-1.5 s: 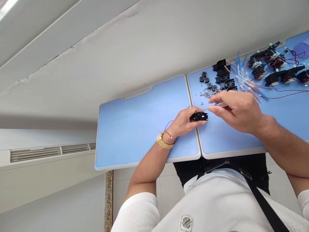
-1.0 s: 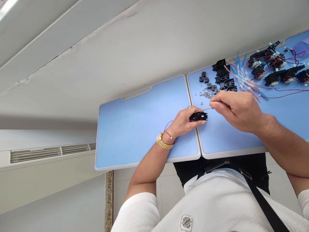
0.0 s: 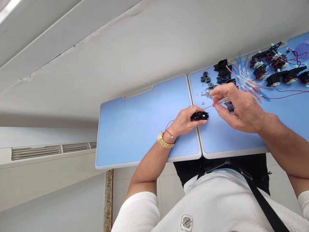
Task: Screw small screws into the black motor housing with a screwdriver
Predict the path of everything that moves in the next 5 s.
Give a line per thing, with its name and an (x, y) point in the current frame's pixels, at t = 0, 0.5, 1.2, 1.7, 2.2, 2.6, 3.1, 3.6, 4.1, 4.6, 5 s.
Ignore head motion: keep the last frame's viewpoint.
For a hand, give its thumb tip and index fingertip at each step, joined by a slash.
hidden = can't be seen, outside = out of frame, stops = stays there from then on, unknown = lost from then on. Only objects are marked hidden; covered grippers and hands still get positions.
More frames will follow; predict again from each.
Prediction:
small screwdriver with clear and red handle: (213, 105) (214, 105) (208, 108) (208, 114) (213, 101) (220, 88) (215, 97) (215, 107) (214, 106) (212, 106) (212, 111)
left hand: (209, 122)/(205, 114) (209, 122)/(205, 114) (209, 123)/(205, 114) (209, 126)/(206, 117) (207, 123)/(204, 115) (208, 121)/(204, 113) (207, 116)/(202, 110) (206, 114)/(201, 109) (207, 114)/(201, 108) (207, 115)/(202, 109) (207, 116)/(203, 111)
right hand: (217, 106)/(206, 97) (214, 107)/(210, 104) (209, 111)/(212, 110) (203, 115)/(207, 118) (212, 103)/(214, 105) (215, 92)/(219, 96) (216, 95)/(220, 101) (212, 102)/(220, 106) (211, 100)/(214, 107) (210, 102)/(214, 108) (211, 109)/(212, 113)

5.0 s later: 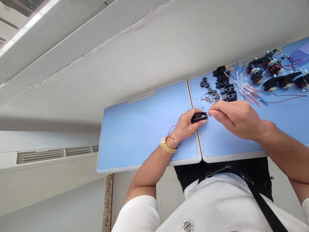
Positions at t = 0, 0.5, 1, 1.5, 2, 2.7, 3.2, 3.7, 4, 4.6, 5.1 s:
right hand: (210, 113)/(211, 117) (212, 112)/(209, 113) (213, 114)/(209, 114) (211, 110)/(214, 114) (210, 106)/(214, 110) (212, 111)/(212, 112) (213, 110)/(212, 111) (214, 112)/(207, 111) (212, 110)/(210, 111) (214, 112)/(207, 107) (214, 111)/(206, 105)

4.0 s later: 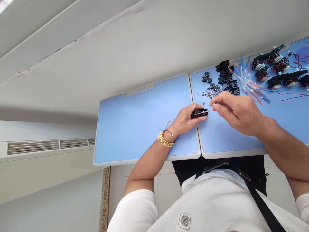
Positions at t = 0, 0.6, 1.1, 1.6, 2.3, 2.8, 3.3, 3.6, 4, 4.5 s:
black motor housing: (199, 113) (200, 113) (200, 113) (199, 113) (199, 113) (199, 115) (199, 119) (199, 119) (202, 117) (199, 116)
small screwdriver with clear and red handle: (213, 110) (213, 107) (213, 106) (213, 107) (213, 108) (207, 113) (207, 117) (204, 118) (211, 105) (214, 93)
left hand: (208, 118)/(203, 111) (207, 118)/(204, 111) (208, 117)/(204, 111) (207, 118)/(204, 112) (208, 118)/(204, 111) (209, 118)/(205, 112) (205, 120)/(202, 119) (203, 121)/(205, 118) (208, 121)/(205, 116) (206, 121)/(203, 116)
right hand: (215, 106)/(212, 107) (216, 108)/(209, 102) (217, 107)/(209, 100) (214, 108)/(208, 94) (214, 107)/(210, 106) (209, 114)/(214, 113) (202, 118)/(205, 119) (203, 117)/(205, 121) (209, 106)/(210, 109) (215, 96)/(214, 98)

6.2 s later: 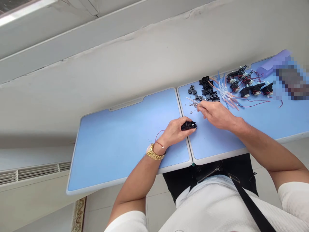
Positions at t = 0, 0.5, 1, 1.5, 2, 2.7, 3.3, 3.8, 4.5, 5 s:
black motor housing: (189, 126) (188, 125) (190, 119) (193, 114) (187, 117) (182, 113) (187, 115) (192, 115) (194, 116) (249, 124)
small screwdriver with clear and red handle: (199, 105) (199, 108) (205, 95) (208, 89) (200, 113) (233, 104) (226, 124) (201, 129) (201, 123) (254, 131)
left hand: (195, 129)/(192, 124) (195, 128)/(192, 124) (195, 123)/(193, 118) (200, 118)/(196, 112) (195, 122)/(190, 115) (189, 115)/(187, 109) (195, 117)/(193, 111) (199, 118)/(197, 106) (198, 122)/(194, 103) (196, 127)/(192, 104)
right hand: (199, 108)/(202, 114) (200, 112)/(202, 117) (204, 98)/(204, 105) (208, 92)/(204, 99) (193, 120)/(190, 114) (225, 112)/(224, 103) (226, 124)/(227, 114) (192, 127)/(194, 121) (190, 125)/(197, 124) (245, 134)/(246, 130)

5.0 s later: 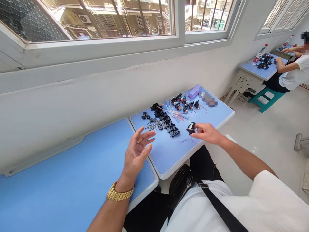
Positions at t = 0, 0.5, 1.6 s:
black motor housing: (192, 128) (199, 118) (193, 115)
small screwdriver with clear and red handle: (196, 131) (202, 119) (196, 117)
left hand: (151, 144)/(144, 127) (155, 142)/(152, 130) (157, 142)/(157, 135)
right hand: (191, 135)/(192, 133) (198, 122)/(202, 122) (192, 118)/(195, 119)

